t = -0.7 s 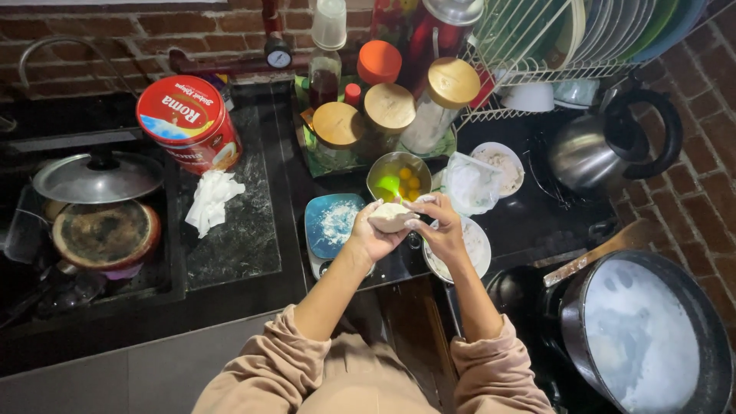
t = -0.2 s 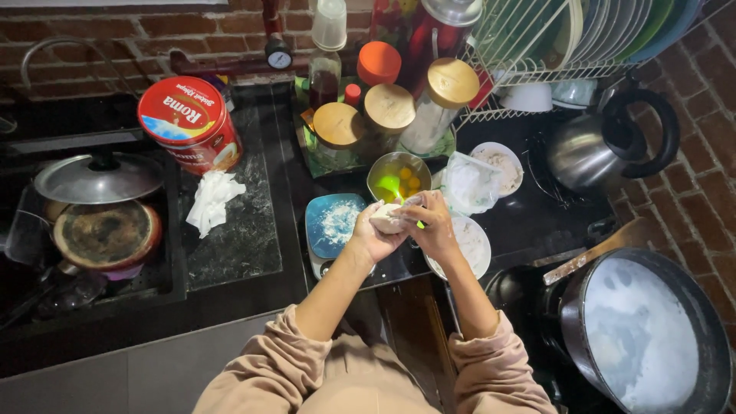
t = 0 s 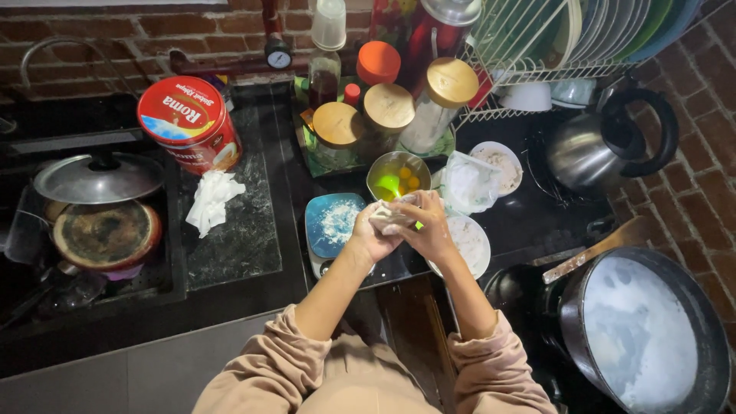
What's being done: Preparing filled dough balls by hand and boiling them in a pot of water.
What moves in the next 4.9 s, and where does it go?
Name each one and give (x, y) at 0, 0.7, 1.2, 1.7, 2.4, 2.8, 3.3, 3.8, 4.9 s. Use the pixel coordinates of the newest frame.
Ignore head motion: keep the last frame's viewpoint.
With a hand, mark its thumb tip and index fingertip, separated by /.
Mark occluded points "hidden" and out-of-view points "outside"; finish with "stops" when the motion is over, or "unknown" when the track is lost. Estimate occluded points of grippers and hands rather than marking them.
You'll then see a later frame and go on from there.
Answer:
white filled dough ball: (389, 216) (395, 218) (401, 225) (429, 220) (573, 244) (646, 296) (630, 308) hidden hidden
left hand: (384, 201)/(397, 200) (394, 204)/(395, 212) (390, 210)/(415, 215) (408, 196)/(446, 212) (489, 216)/(513, 238) (503, 221)/(527, 241) (485, 220)/(510, 234) (474, 216)/(500, 231) (419, 250)/(425, 247)
right hand: (390, 224)/(390, 208) (391, 229)/(386, 214) (403, 255)/(390, 208) (423, 248)/(415, 211) (553, 261)/(551, 231) (628, 306)/(635, 285) (613, 313)/(637, 305) (703, 266)/(721, 265) (471, 242)/(472, 235)

